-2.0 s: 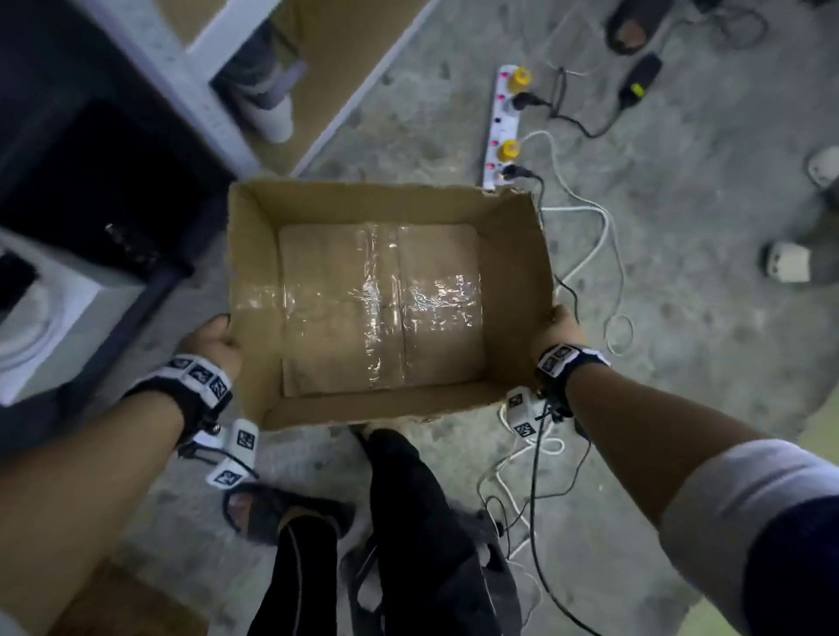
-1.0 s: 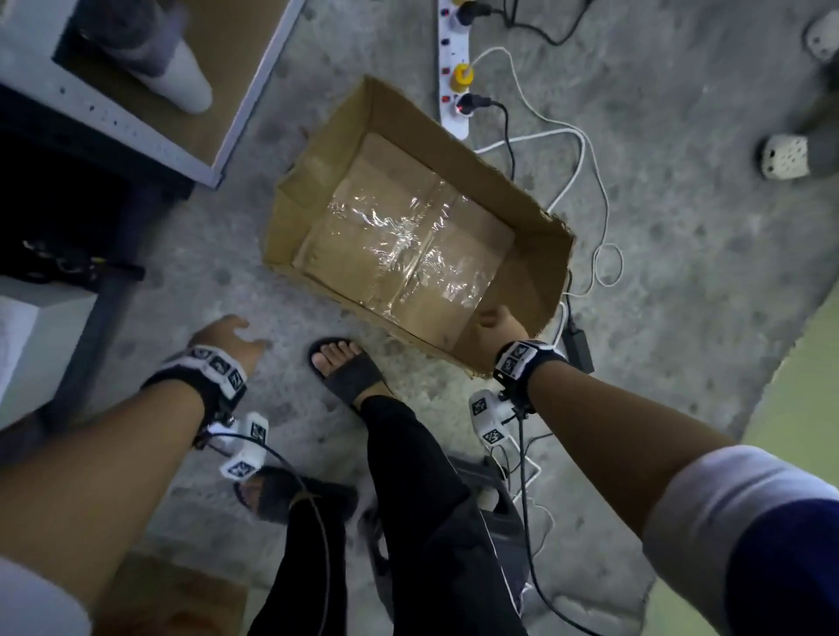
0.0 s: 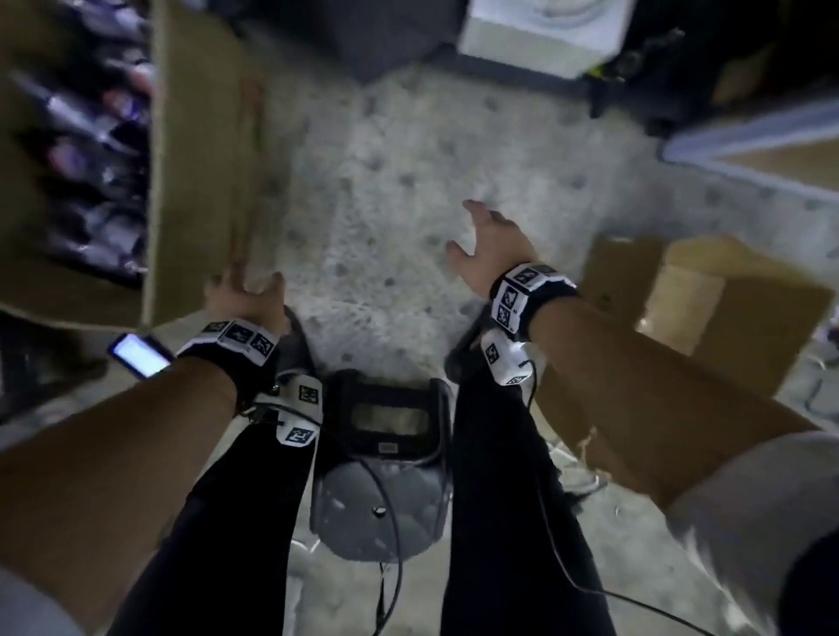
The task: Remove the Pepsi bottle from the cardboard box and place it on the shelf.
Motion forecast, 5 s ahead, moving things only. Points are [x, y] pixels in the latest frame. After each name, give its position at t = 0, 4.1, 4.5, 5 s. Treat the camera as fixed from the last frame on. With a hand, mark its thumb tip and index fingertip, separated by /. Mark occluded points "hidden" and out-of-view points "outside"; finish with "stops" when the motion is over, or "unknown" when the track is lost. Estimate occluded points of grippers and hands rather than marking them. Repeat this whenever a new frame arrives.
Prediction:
cardboard box of Pepsi bottles: [118, 164] [478, 145] [481, 150] [483, 164]
right hand: [452, 240]/[469, 200] [633, 200]/[642, 209] [623, 239]/[662, 219] [357, 434]/[381, 439]

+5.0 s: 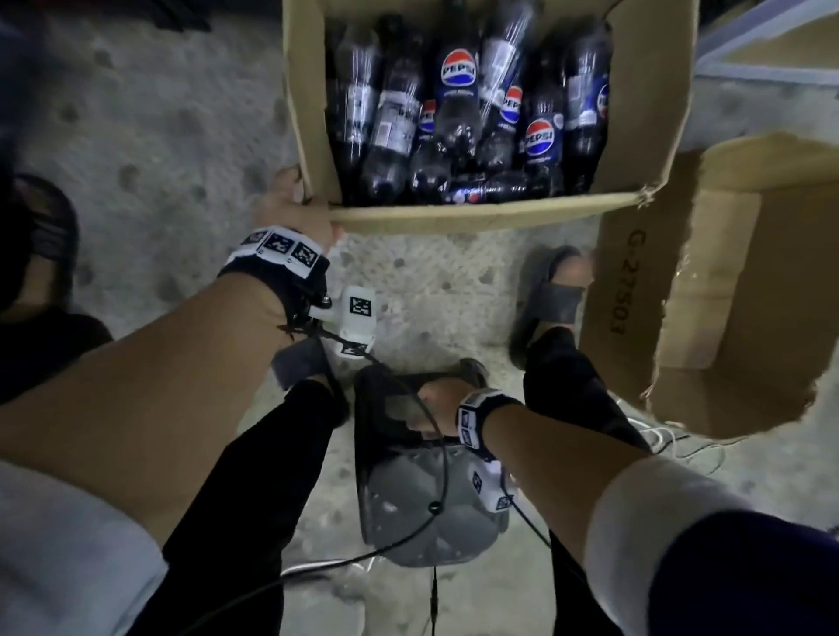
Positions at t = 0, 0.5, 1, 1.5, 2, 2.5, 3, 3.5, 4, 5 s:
cardboard box of Pepsi bottles: [482, 86] [486, 102] [485, 82] [493, 65] [493, 65] [485, 93] [473, 121] [475, 112] stops
dark plastic stool: [427, 472] [430, 443] [459, 353] [526, 230] [526, 230] hidden hidden hidden hidden hidden
Pepsi bottle: [395, 118] [395, 118] [395, 118] [395, 118] [395, 118] [395, 118] [395, 118] [397, 119] [399, 120] [423, 103]
Pepsi bottle: [458, 79] [458, 79] [458, 79] [458, 79] [458, 79] [458, 79] [458, 79] [458, 79] [451, 95] [463, 79]
right hand: [397, 421]/[423, 424] [419, 439]/[411, 388] [432, 337]/[424, 282] outside outside outside outside [491, 72]/[508, 55] [441, 57]/[481, 16] [455, 73]/[475, 76]

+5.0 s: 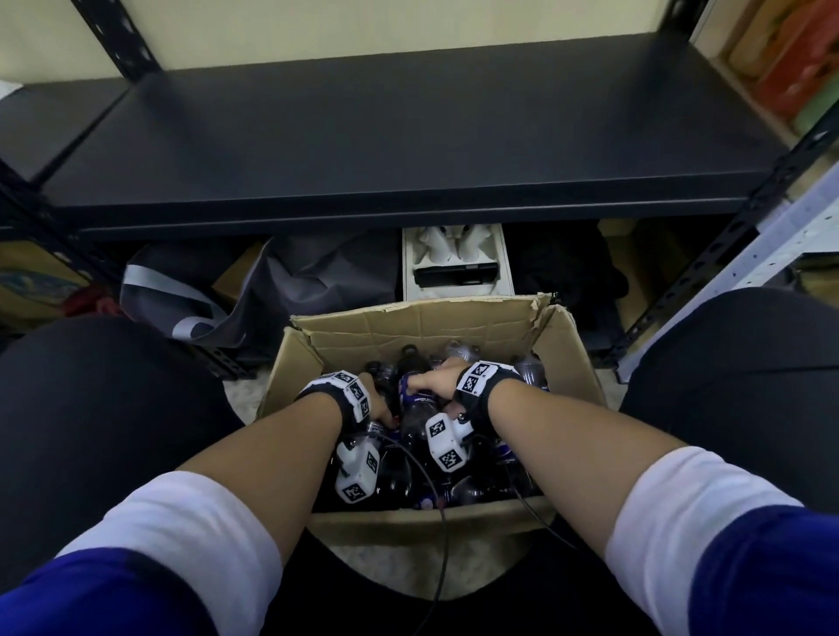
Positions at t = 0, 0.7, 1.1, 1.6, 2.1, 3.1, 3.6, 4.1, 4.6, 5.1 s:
Pepsi bottle: [383, 420] [358, 345] [354, 225] [432, 12] [580, 15] [616, 45] [610, 13] outside outside outside
Pepsi bottle: [417, 400] [421, 330] [482, 230] outside [683, 25] [696, 47] [681, 8] outside outside outside
left hand: [399, 421]/[368, 391] [381, 346]/[358, 307] [381, 197]/[335, 147] outside outside [685, 11]/outside outside outside outside outside
right hand: [399, 397]/[427, 397] [383, 333]/[397, 307] [430, 182]/[461, 144] outside outside outside outside outside outside outside

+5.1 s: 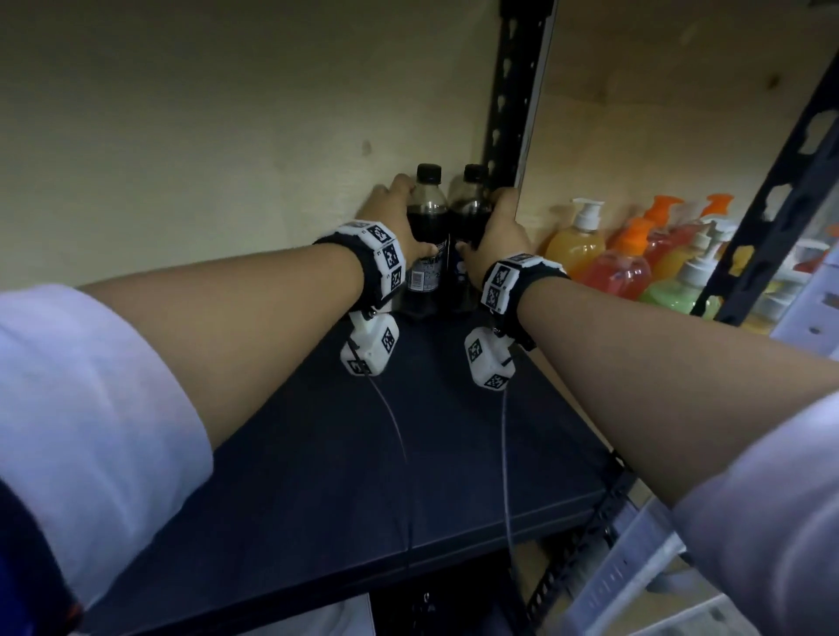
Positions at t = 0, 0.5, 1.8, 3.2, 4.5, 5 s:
Pepsi bottle: [425, 243] [422, 271] stops
left hand: [438, 251]/[412, 191] [353, 254]/[345, 189] outside outside outside outside
right hand: [465, 241]/[498, 200] [434, 262]/[467, 217] outside outside outside outside

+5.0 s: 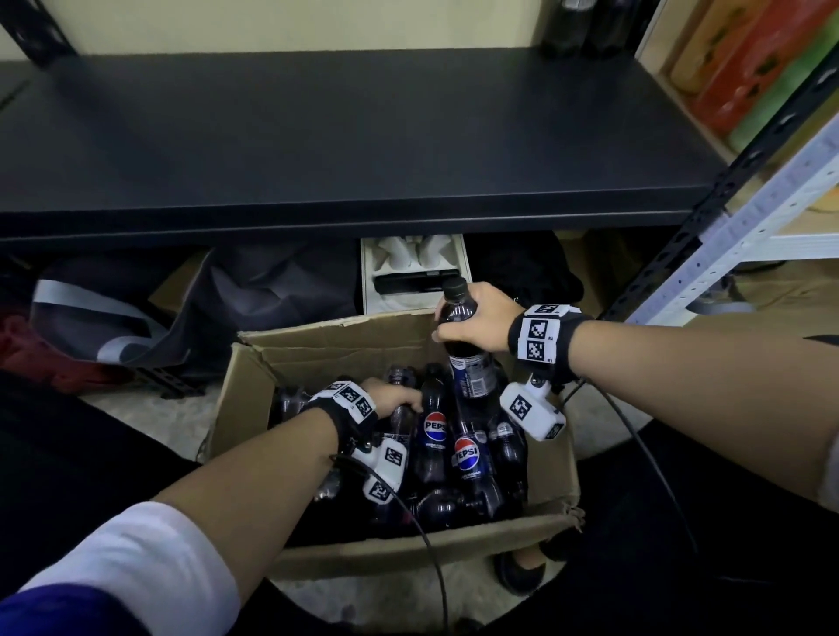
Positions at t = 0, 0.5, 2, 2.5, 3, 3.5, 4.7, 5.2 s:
Pepsi bottle: [397, 426] [392, 306] [416, 46] [423, 41] [458, 1] outside outside outside
Pepsi bottle: [468, 348] [485, 290] [514, 56] [509, 50] [518, 15] outside outside outside
left hand: [426, 409]/[404, 410] [431, 277]/[425, 272] outside [448, 21]/outside outside outside outside outside
right hand: [431, 335]/[440, 326] [455, 261]/[460, 251] outside [501, 11]/outside outside outside outside outside

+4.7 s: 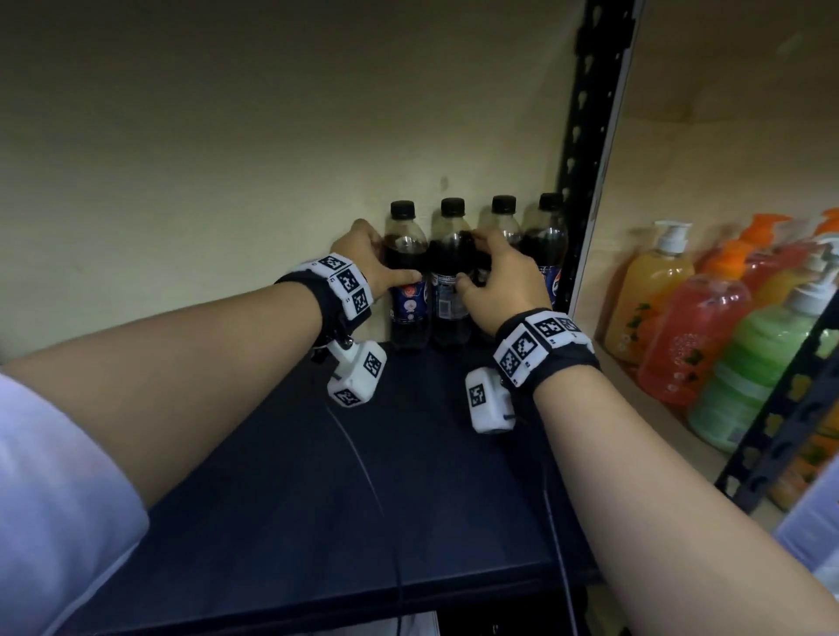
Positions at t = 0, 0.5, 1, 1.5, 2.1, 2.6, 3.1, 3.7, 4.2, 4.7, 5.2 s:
Pepsi bottle: [406, 275] [406, 295] stops
left hand: [420, 276]/[381, 248] [310, 323]/[273, 281] [208, 561]/[177, 454] outside outside outside outside outside outside outside outside
right hand: [463, 274]/[474, 235] [438, 324]/[452, 263] [394, 543]/[412, 445] outside outside outside outside outside outside outside outside/[215, 560]

